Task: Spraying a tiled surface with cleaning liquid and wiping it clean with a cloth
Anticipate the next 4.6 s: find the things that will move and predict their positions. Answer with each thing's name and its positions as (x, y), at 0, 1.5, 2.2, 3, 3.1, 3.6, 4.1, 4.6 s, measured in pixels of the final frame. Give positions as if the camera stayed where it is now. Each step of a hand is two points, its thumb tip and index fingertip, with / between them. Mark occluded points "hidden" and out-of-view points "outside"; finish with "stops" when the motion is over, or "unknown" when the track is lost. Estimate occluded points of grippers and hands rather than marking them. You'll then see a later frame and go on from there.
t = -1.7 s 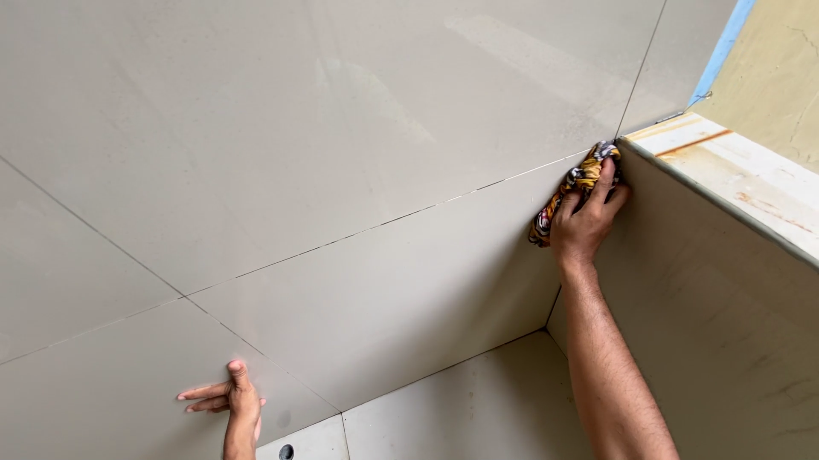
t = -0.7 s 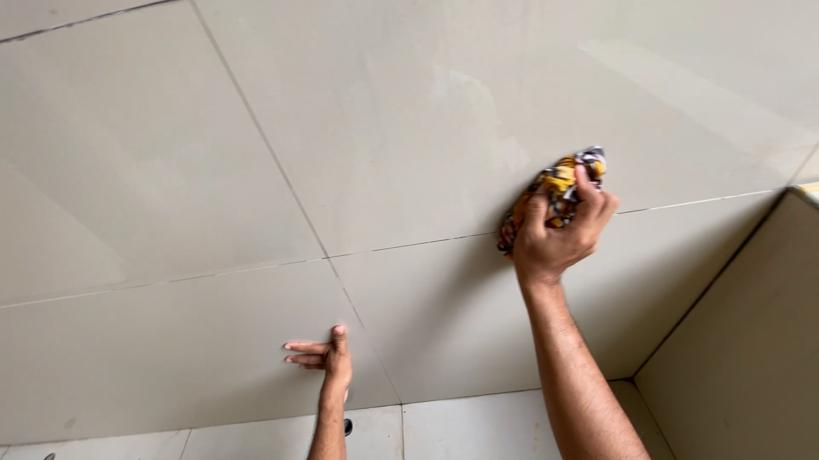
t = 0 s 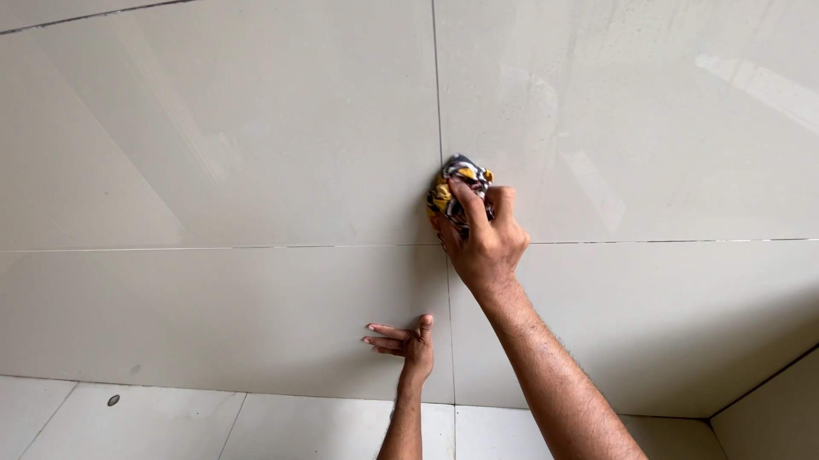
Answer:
yellow patterned cloth: (458, 194) (465, 219) (363, 237) (682, 249) (746, 256) (632, 237) outside (717, 200)
left hand: (423, 313)/(372, 328) (492, 233)/(465, 208) (332, 238)/(351, 209) (461, 233)/(347, 200) (464, 234)/(345, 201) (456, 235)/(338, 200) stops
right hand: (439, 204)/(455, 185) (519, 374)/(506, 358) (369, 270)/(345, 221) (710, 213)/(704, 192) (773, 243)/(796, 196) (635, 207)/(632, 183) outside (724, 183)/(750, 143)

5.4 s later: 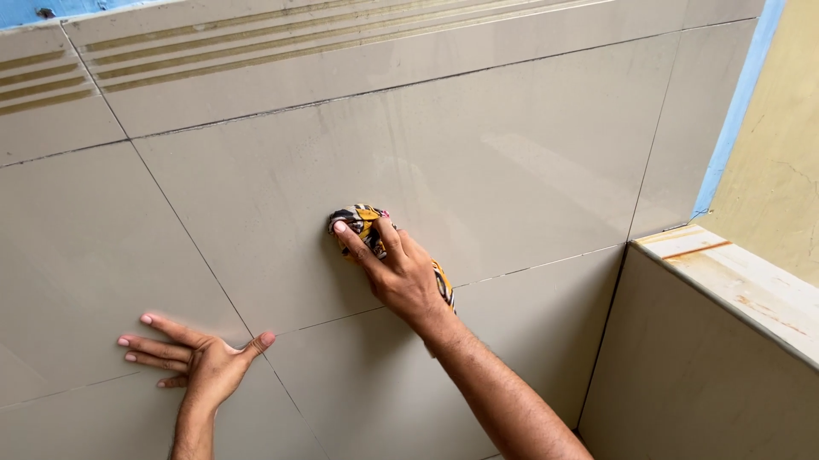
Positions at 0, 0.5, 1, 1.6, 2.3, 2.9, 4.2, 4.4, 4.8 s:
yellow patterned cloth: (379, 245) (601, 200) (265, 281) (202, 226) (288, 225) (284, 213) (385, 274) (473, 198) (561, 273)
left hand: (273, 328)/(140, 324) (275, 325)/(147, 322) (288, 330)/(163, 320) (285, 329)/(167, 318) (281, 332)/(163, 321) (289, 325)/(167, 321) (276, 331)/(147, 326) (273, 329)/(145, 325) (271, 327)/(140, 326)
right hand: (370, 241)/(344, 226) (599, 187)/(636, 156) (243, 272)/(208, 243) (166, 186)/(145, 143) (296, 158)/(271, 113) (268, 216)/(256, 166) (397, 255)/(376, 243) (500, 161)/(483, 135) (579, 250)/(604, 219)

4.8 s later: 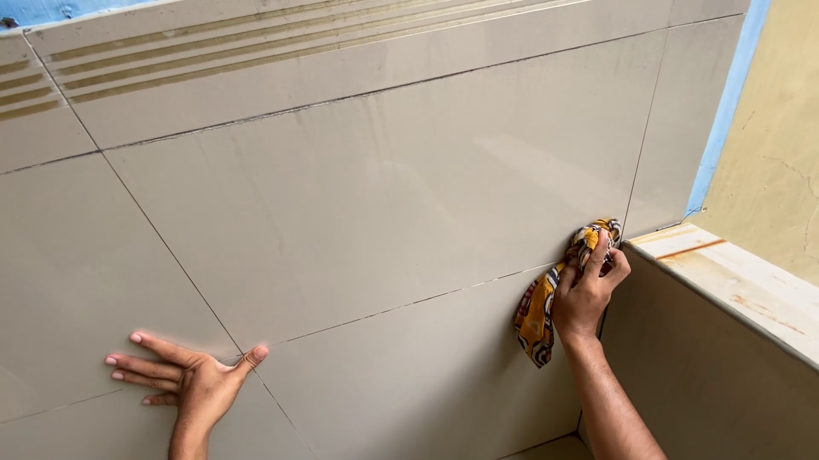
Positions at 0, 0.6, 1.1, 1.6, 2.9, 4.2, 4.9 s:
yellow patterned cloth: (563, 281) (549, 212) (562, 281) (551, 345) (577, 237) (440, 293) outside
left hand: (266, 340)/(130, 341) (264, 341)/(131, 341) (263, 342)/(128, 341) (262, 343)/(131, 342) (263, 348)/(135, 346) (267, 348)/(133, 348) (262, 343)/(186, 356)
right hand: (581, 257)/(607, 226) (552, 216)/(558, 171) (574, 253)/(609, 231) (571, 304)/(582, 301) (566, 241)/(600, 232) (443, 309)/(440, 285) outside

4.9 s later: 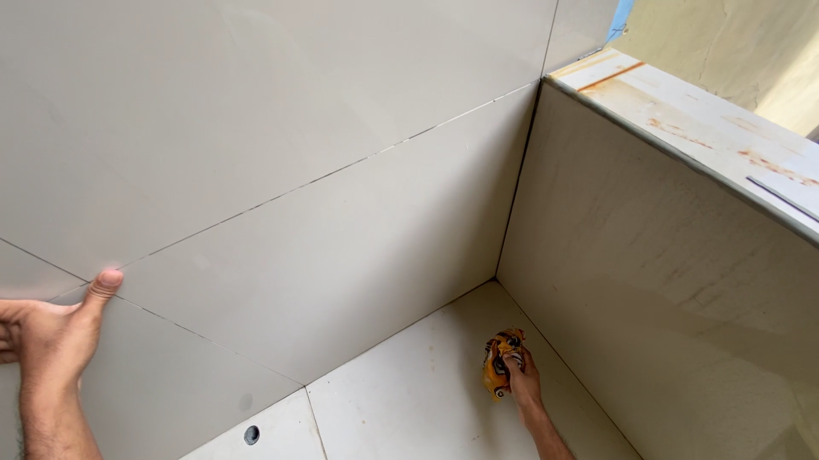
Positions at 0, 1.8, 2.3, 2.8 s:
yellow patterned cloth: (503, 358) (623, 236) (779, 420) (592, 235)
right hand: (507, 355)/(515, 344) (599, 245)/(596, 245) (746, 431)/(743, 425) (566, 249)/(568, 232)

